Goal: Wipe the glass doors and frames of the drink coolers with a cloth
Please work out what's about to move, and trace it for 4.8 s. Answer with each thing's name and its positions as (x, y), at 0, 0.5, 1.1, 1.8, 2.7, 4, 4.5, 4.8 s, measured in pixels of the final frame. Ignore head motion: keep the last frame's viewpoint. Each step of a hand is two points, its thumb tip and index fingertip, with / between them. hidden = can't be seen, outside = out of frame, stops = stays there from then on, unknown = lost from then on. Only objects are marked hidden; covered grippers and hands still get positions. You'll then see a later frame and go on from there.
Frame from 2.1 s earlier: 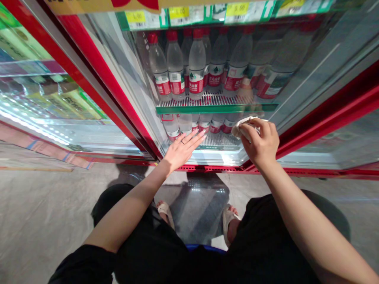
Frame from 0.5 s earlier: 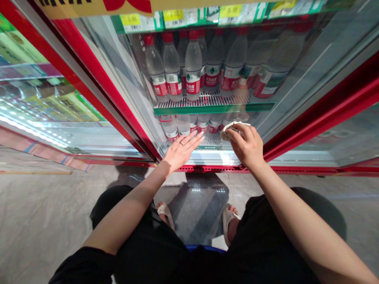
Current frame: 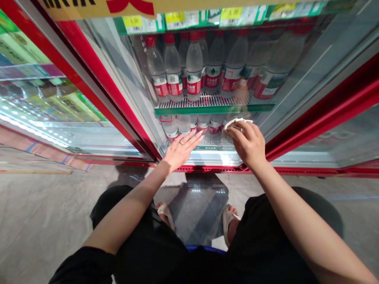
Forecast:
white cloth: (232, 125) (230, 125) (229, 125) (218, 127) (223, 124) (203, 127) (193, 130) (190, 136)
left hand: (186, 150)/(202, 137) (185, 150)/(201, 136) (186, 150)/(202, 136) (185, 150)/(200, 136) (184, 149)/(200, 135) (177, 147)/(190, 131) (169, 142)/(176, 123) (159, 137)/(160, 117)
right hand: (233, 134)/(226, 129) (230, 133)/(224, 129) (231, 134)/(222, 127) (217, 136)/(210, 133) (223, 133)/(217, 127) (202, 139)/(194, 136) (194, 141)/(184, 137) (191, 146)/(179, 143)

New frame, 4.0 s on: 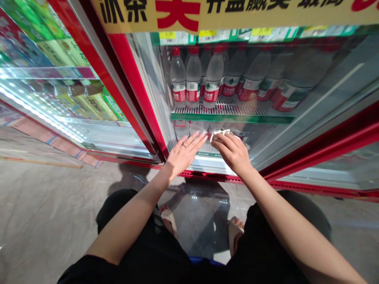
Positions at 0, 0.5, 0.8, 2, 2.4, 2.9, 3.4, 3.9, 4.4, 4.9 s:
white cloth: (219, 134) (209, 137) (204, 142) (179, 136) (176, 145) (177, 147) (183, 148) (185, 148) (185, 145) (180, 147)
left hand: (191, 152)/(206, 137) (184, 147)/(194, 129) (175, 141)/(181, 122) (148, 143)/(149, 120) (145, 144)/(145, 121) (150, 146)/(151, 122) (153, 146)/(157, 124) unknown
right hand: (217, 146)/(210, 142) (209, 148)/(199, 143) (205, 153)/(193, 148) (182, 148)/(169, 140) (181, 154)/(167, 148) (183, 156)/(169, 149) (187, 157)/(175, 149) (190, 157)/(176, 149) (190, 155)/(176, 148) (187, 156)/(172, 150)

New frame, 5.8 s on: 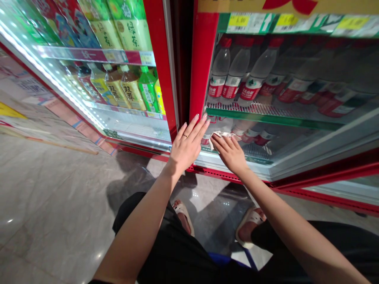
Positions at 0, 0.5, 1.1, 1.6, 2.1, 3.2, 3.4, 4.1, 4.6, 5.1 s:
white cloth: (219, 136) (223, 132) (222, 131) (225, 133) (228, 137) (226, 133) (231, 132) (231, 131) (234, 130) (237, 131)
right hand: (221, 149)/(211, 138) (222, 146)/(213, 133) (221, 146)/(211, 133) (224, 147)/(214, 135) (225, 151)/(217, 139) (225, 148)/(214, 136) (227, 147)/(219, 132) (227, 146)/(220, 133) (228, 146)/(223, 131) (230, 146)/(225, 132)

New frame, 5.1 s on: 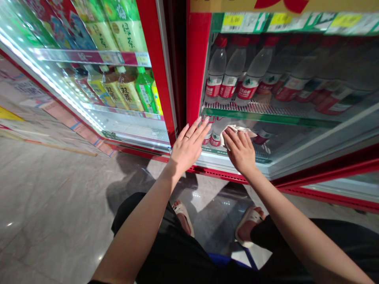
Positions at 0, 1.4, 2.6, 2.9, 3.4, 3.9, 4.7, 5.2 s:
white cloth: (234, 131) (252, 135) (264, 137) (255, 142) (277, 140) (277, 140) (282, 142) (291, 142)
left hand: (198, 143)/(212, 122) (222, 147)/(240, 131) (226, 152)/(246, 142) (228, 150)/(249, 138) (235, 152)/(254, 144) (234, 152)/(253, 141) (235, 153)/(258, 144) (242, 157)/(266, 146)
right hand: (228, 146)/(223, 132) (241, 148)/(231, 140) (258, 150)/(250, 140) (254, 154)/(243, 146) (269, 153)/(267, 145) (270, 152)/(268, 143) (272, 156)/(273, 148) (279, 156)/(279, 147)

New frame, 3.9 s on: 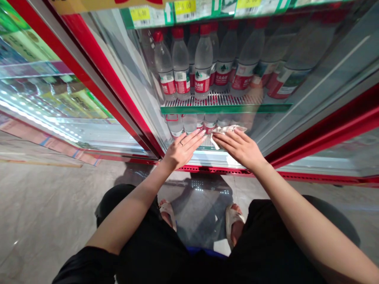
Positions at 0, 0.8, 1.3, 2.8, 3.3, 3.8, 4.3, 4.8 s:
white cloth: (226, 132) (231, 133) (240, 132) (272, 132) (274, 132) (299, 127) (282, 137) (269, 141)
left hand: (190, 149)/(205, 136) (192, 150)/(208, 139) (198, 153)/(214, 140) (243, 149)/(262, 126) (258, 150)/(278, 126) (258, 153)/(278, 130) (253, 156)/(271, 133) (249, 157)/(263, 136)
right hand: (225, 144)/(215, 137) (228, 148)/(219, 141) (235, 147)/(226, 139) (268, 146)/(260, 133) (271, 148)/(259, 133) (281, 145)/(304, 127) (269, 151)/(284, 137) (262, 154)/(263, 136)

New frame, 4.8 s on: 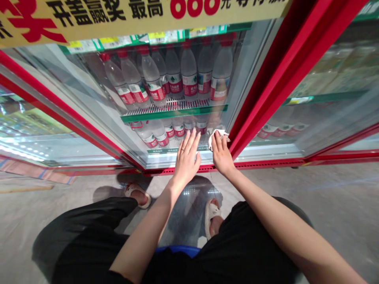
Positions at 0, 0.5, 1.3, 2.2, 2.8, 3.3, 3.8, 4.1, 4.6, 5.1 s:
white cloth: (217, 136) (215, 139) (214, 139) (215, 131) (205, 140) (199, 140) (199, 137) (198, 133) (193, 134) (187, 135)
left hand: (196, 152)/(201, 133) (190, 154)/(193, 135) (188, 159)/(189, 139) (170, 126)/(176, 110) (170, 128)/(178, 110) (170, 128)/(177, 110) (168, 131)/(177, 112) (154, 155)/(170, 148) (147, 157)/(160, 147) (144, 159)/(157, 146)
right hand: (216, 149)/(211, 133) (215, 150)/(206, 139) (212, 149)/(202, 139) (212, 141)/(202, 131) (206, 149)/(196, 140) (202, 148)/(190, 140) (202, 146)/(191, 139) (201, 143)/(188, 134) (194, 143)/(182, 134) (189, 145)/(176, 137)

